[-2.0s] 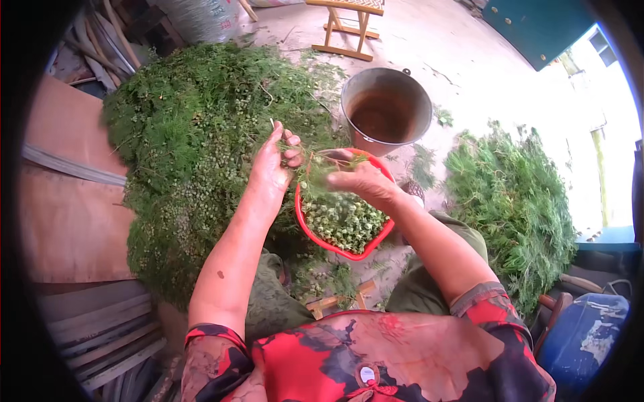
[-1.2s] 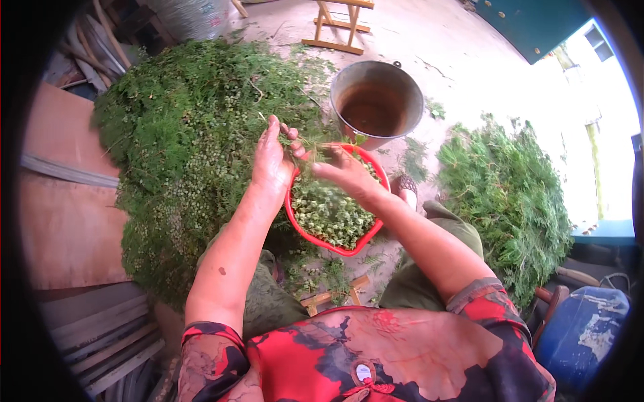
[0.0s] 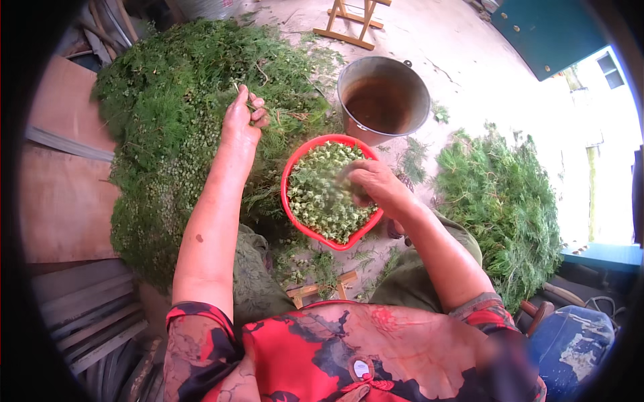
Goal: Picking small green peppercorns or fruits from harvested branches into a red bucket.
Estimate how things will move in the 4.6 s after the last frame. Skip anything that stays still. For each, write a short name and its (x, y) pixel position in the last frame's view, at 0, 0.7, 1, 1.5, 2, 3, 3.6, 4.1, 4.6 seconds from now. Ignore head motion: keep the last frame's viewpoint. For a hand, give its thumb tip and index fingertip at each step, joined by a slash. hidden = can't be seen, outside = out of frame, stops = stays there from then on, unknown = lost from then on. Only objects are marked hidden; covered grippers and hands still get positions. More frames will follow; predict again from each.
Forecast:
small cypress sprig: (280, 121) (326, 154) (263, 118) (222, 130) hidden hidden hidden hidden hidden
green cypress sprig: hidden hidden hidden hidden hidden (247, 149) (350, 162) hidden hidden
left hand: (251, 86)/(258, 98) (302, 105)/(307, 117) (229, 84)/(238, 96) (234, 118)/(223, 114) (320, 124)/(322, 118) (227, 135)/(223, 140) (314, 165)/(314, 169) (228, 140)/(226, 144) (244, 139)/(246, 130)
right hand: (350, 182)/(346, 184) (326, 179)/(317, 166) (341, 179)/(337, 174) (338, 191)/(349, 184) (347, 190)/(351, 183) (339, 180)/(343, 180) (326, 168)/(315, 166) (546, 128)/(519, 101) (415, 118)/(401, 126)

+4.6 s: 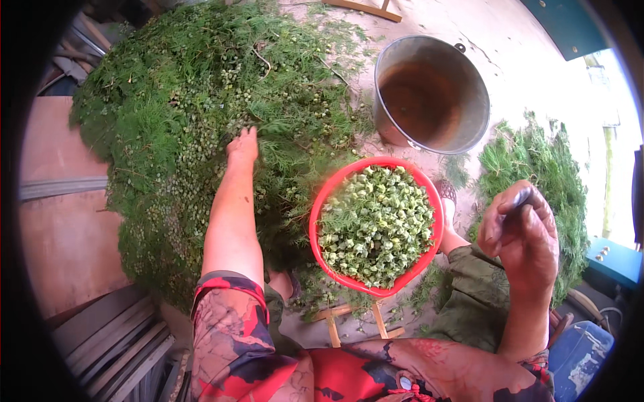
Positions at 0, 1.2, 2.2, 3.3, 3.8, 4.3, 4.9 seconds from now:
leafy cypress frond: hidden hidden (266, 165) (318, 242) (345, 236) hidden hidden
left hand: (246, 146)/(248, 134) (240, 154)/(243, 154) (243, 136)/(238, 149) (281, 169)/(302, 176) (278, 165)/(294, 166) (225, 192)/(225, 192) (239, 179)/(236, 182)

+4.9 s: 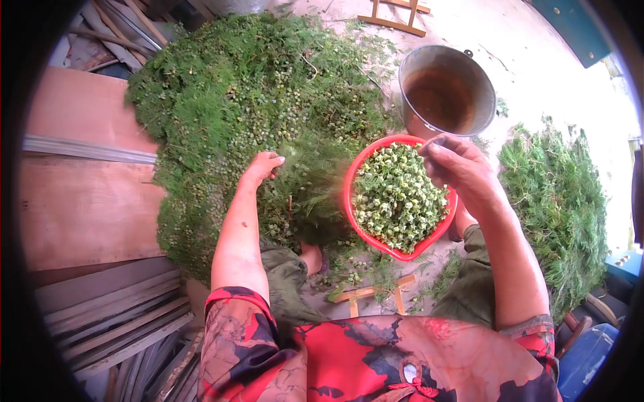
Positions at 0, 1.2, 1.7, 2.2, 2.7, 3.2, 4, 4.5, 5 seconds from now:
long forked cypress branch with cones: hidden hidden (234, 159) (319, 278) (350, 240) (340, 223) (341, 217) (331, 192) (303, 197)
left hand: (284, 159)/(282, 162) (298, 203)/(288, 196) (186, 142)/(189, 151) (259, 220)/(258, 229) (289, 185)/(290, 196) (269, 177)/(274, 186) (268, 172)/(275, 179) (263, 142)/(276, 145) (224, 151)/(238, 146)
right hand: (435, 146)/(426, 154) (436, 154)/(428, 160) (436, 149)/(429, 155) (394, 287)/(390, 263) (420, 234)/(424, 213) (399, 251)/(393, 235) (405, 193)/(396, 185) (371, 256)/(363, 236) (350, 266)/(353, 267)

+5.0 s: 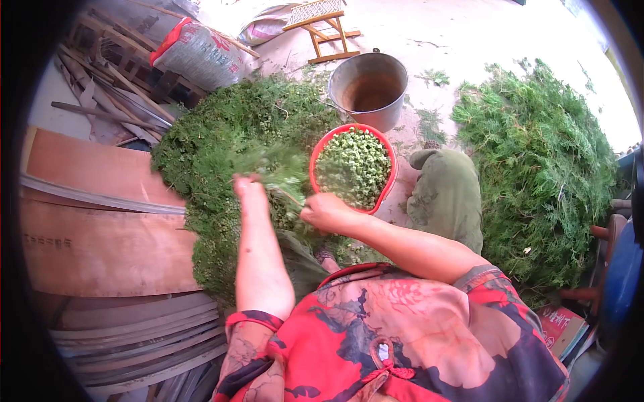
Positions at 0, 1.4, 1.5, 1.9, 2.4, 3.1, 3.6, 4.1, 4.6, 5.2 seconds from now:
long forked cypress branch with cones: (282, 186) (285, 192) (293, 194) (309, 196) (290, 194) (271, 196) (294, 200) (298, 194) (294, 197) (263, 199)
left hand: (232, 176)/(240, 172) (241, 168)/(252, 169) (251, 164)/(263, 169) (279, 169)/(291, 165) (266, 178)/(273, 171) (253, 173)/(258, 169) (270, 178)/(278, 165) (276, 170)/(287, 168) (272, 183)/(281, 178) (251, 185)/(252, 181)
right hand: (307, 210)/(315, 215) (326, 181)/(326, 171) (308, 190)/(308, 184) (314, 201)/(313, 188) (315, 195)/(322, 200) (338, 152)/(336, 147) (319, 198)/(321, 193) (315, 197)/(315, 195) (316, 188)/(320, 186) (345, 157)/(348, 143)

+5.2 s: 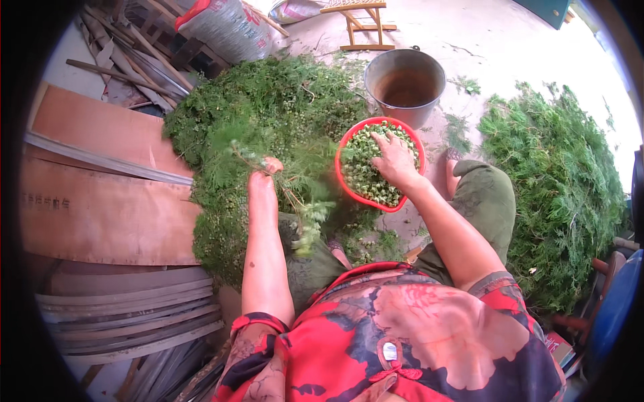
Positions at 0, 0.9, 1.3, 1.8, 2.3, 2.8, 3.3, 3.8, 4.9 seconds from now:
long forked cypress branch with cones: (282, 181) (307, 171) (338, 162) (326, 168) (308, 162) (313, 180) (321, 172) (316, 181) (331, 153)
left hand: (271, 166)/(272, 161) (280, 141)/(286, 140) (319, 127)/(320, 135) (304, 121)/(308, 129) (272, 121)/(279, 130) (305, 151)/(315, 144) (287, 132)/(299, 137) (284, 134)/(295, 135) (310, 122)/(317, 131)
right hand: (374, 150)/(379, 136) (372, 145)/(372, 141) (338, 173)/(337, 173) (334, 181)/(334, 181) (349, 178)/(348, 183) (344, 159)/(343, 160) (375, 147)/(377, 139) (339, 191)/(332, 189) (351, 177)/(357, 179)

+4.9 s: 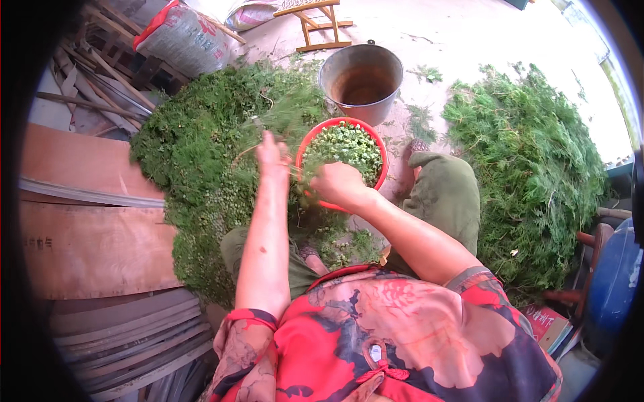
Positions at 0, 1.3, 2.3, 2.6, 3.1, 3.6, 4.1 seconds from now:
long forked cypress branch with cones: (294, 161) (286, 146) (308, 153) (308, 152) (269, 147) (282, 156) (290, 148)
left hand: (269, 131)/(278, 140) (251, 123)/(266, 127) (282, 133)/(292, 134) (281, 133)/(290, 133) (234, 129)/(245, 129) (258, 130)/(266, 136) (264, 131)/(281, 144)
right hand: (315, 184)/(322, 185) (333, 162)/(341, 147) (320, 165)/(328, 164) (323, 163)/(324, 165) (332, 150)/(332, 144) (306, 175)/(312, 186) (313, 177)/(316, 163)

